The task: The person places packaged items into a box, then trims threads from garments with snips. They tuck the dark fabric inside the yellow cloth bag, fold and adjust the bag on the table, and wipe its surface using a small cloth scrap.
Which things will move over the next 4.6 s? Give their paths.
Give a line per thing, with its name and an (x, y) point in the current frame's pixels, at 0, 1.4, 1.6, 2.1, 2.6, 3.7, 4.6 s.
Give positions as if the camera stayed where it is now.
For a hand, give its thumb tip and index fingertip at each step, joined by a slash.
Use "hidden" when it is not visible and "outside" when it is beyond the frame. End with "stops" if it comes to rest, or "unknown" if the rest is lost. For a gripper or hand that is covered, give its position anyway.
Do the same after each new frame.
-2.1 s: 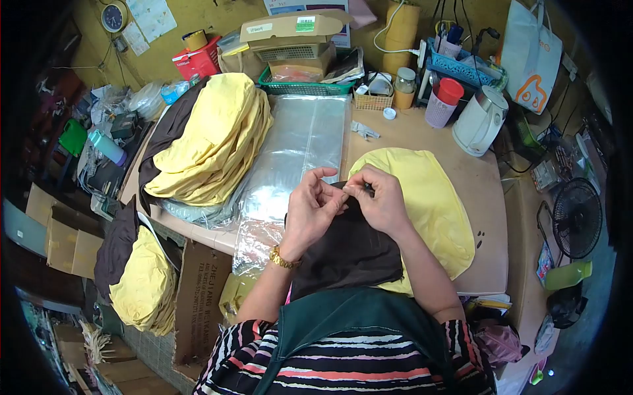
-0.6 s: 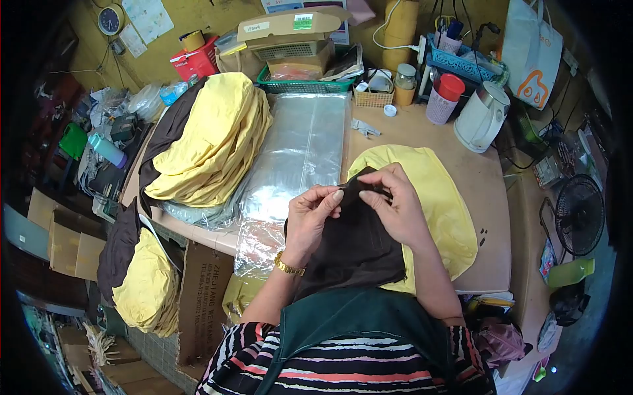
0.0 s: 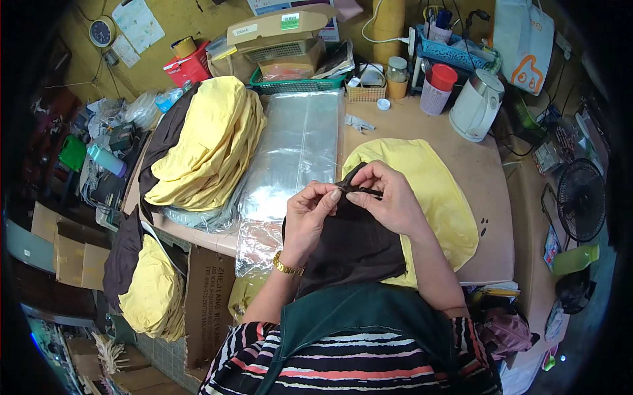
yellow cloth bag with dark lining: (388, 235) (393, 211) (396, 203) (407, 194) (410, 190) (398, 189) (400, 188)
black thread snips: (362, 190) (399, 160) (409, 177) (421, 160) (372, 192) (328, 212) (352, 206)
left hand: (337, 193)/(339, 191) (331, 187)/(328, 183) (283, 168)/(288, 171) (346, 237)/(343, 232) (335, 234)/(328, 243) (308, 214)/(313, 218) (321, 215)/(321, 212)
right hand: (349, 197)/(356, 183) (397, 153)/(404, 137) (409, 180)/(414, 161) (419, 165)/(423, 148) (355, 196)/(362, 193) (338, 218)/(341, 220) (335, 212)/(336, 192)

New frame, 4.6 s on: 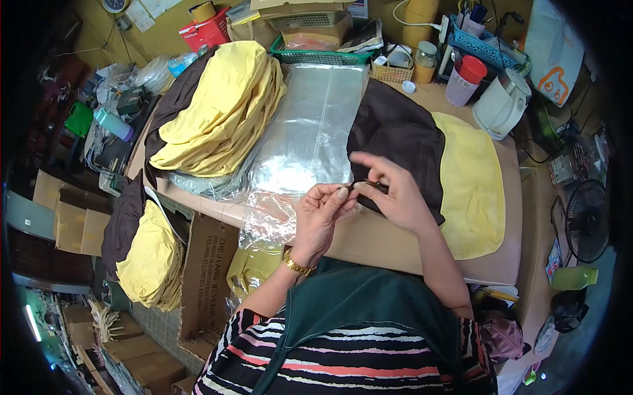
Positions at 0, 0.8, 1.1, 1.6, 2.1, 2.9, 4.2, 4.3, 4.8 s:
black thread snips: (376, 186) (370, 184) (382, 184) (393, 183) (385, 193) (382, 191) (373, 197) (371, 200) (360, 203)
left hand: (341, 191)/(341, 188) (355, 193)/(346, 169) (358, 199)/(357, 182) (349, 189)/(352, 182) (340, 207)/(340, 213) (330, 200)/(334, 207) (340, 198)/(344, 204) stops
right hand: (357, 189)/(360, 168) (362, 183)/(366, 173) (362, 181)/(367, 180) (373, 180)/(383, 151) (381, 192)/(383, 183) (373, 196)/(378, 180) (375, 204)/(386, 192) (373, 206)/(383, 194) (363, 207)/(374, 197)

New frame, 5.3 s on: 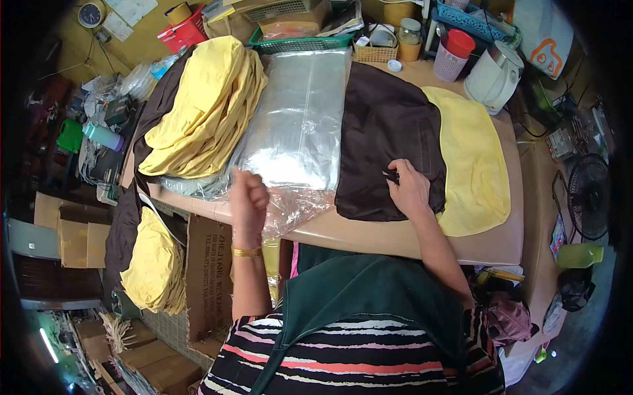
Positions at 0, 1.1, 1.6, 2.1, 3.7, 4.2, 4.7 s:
yellow cloth bag with dark lining: (421, 153) (427, 155) (408, 176) (387, 159) (399, 160) (398, 170) (320, 102)
black thread snips: (392, 177) (381, 172) (364, 131) (385, 74) (402, 162) (371, 79) (394, 82)
left hand: (248, 171)/(255, 179) (339, 182)/(339, 178) (305, 197)/(313, 195) (286, 186)/(293, 201) (178, 197)/(172, 193) (301, 168)/(284, 163) (140, 205)/(128, 169)
right hand: (389, 180)/(394, 167) (361, 171)/(368, 172) (359, 153)/(357, 125) (376, 77)/(384, 67) (397, 162)/(401, 158) (368, 85)/(377, 84) outside

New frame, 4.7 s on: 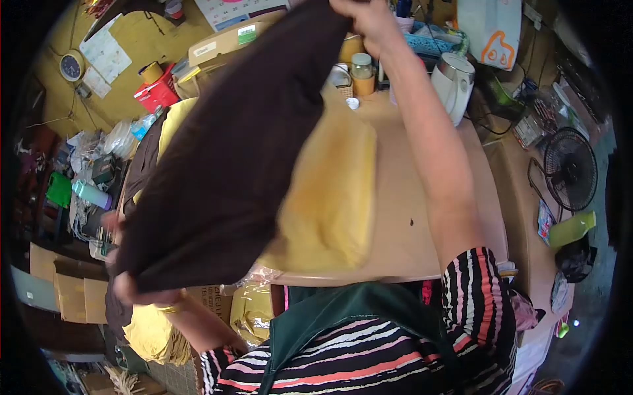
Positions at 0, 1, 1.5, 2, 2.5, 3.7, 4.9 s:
yellow cloth bag with dark lining: (272, 168) (318, 205) (312, 201) (253, 185) (318, 207) (330, 214) (323, 146)
black thread snips: (350, 122) (387, 120) (396, 124) stops
left hand: (140, 266)/(126, 236) (363, 280)/(360, 276) (322, 220)/(319, 208) (182, 153)/(183, 138) (226, 179)/(245, 192) (289, 199)/(271, 180) (366, 250)/(376, 227)
right hand: (332, 9)/(336, 2) (379, 141)/(387, 123) (367, 229)/(364, 214) (357, 214)/(348, 201) (377, 210)/(375, 204) (399, 229)/(395, 217) (358, 155)/(360, 134)

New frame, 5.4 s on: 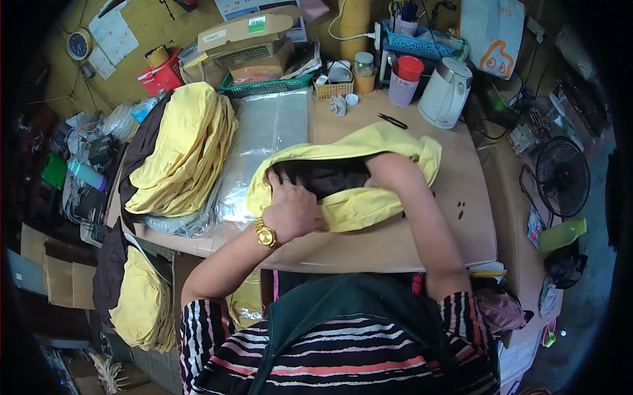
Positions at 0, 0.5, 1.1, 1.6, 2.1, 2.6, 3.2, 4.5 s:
yellow cloth bag with dark lining: (341, 178) (336, 227) (329, 110) (342, 177) (342, 181) (341, 182) (350, 179) (362, 176)
left hand: (321, 228)/(301, 197) (281, 257)/(281, 227) (322, 199)/(291, 161) (327, 204)/(327, 180) (352, 215)/(346, 212) (347, 210)/(343, 204) (309, 233)/(303, 221) (336, 231)/(328, 237)
right hand: (369, 184)/(366, 163) (396, 232)/(392, 203) (372, 175)/(406, 167) (345, 246)/(347, 225) (338, 249)/(335, 230) (340, 251)/(338, 228) (386, 213)/(383, 200) (346, 233)/(352, 229)

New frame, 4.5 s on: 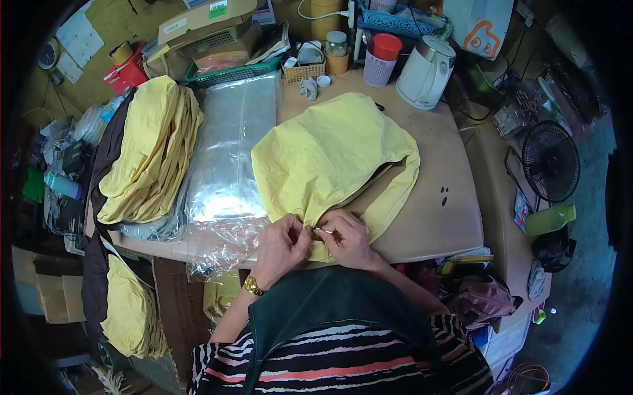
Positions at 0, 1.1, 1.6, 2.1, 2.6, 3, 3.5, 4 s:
yellow cloth bag with dark lining: (334, 166) (315, 186) (319, 174) (337, 156) (344, 169) (345, 172) (337, 170) (349, 144)
left hand: (308, 229)/(300, 236) (237, 184)/(219, 164) (225, 140)/(226, 151) (268, 222)/(269, 243) (296, 216)/(284, 195) (281, 207)/(274, 200) (265, 242)/(269, 244) (296, 165)/(316, 162)
right hand: (319, 230)/(326, 226) (409, 157)/(414, 154) (396, 106)/(397, 108) (340, 232)/(341, 219) (370, 249)/(374, 242) (340, 245)/(345, 234) (317, 238)/(323, 231) (369, 185)/(374, 190)

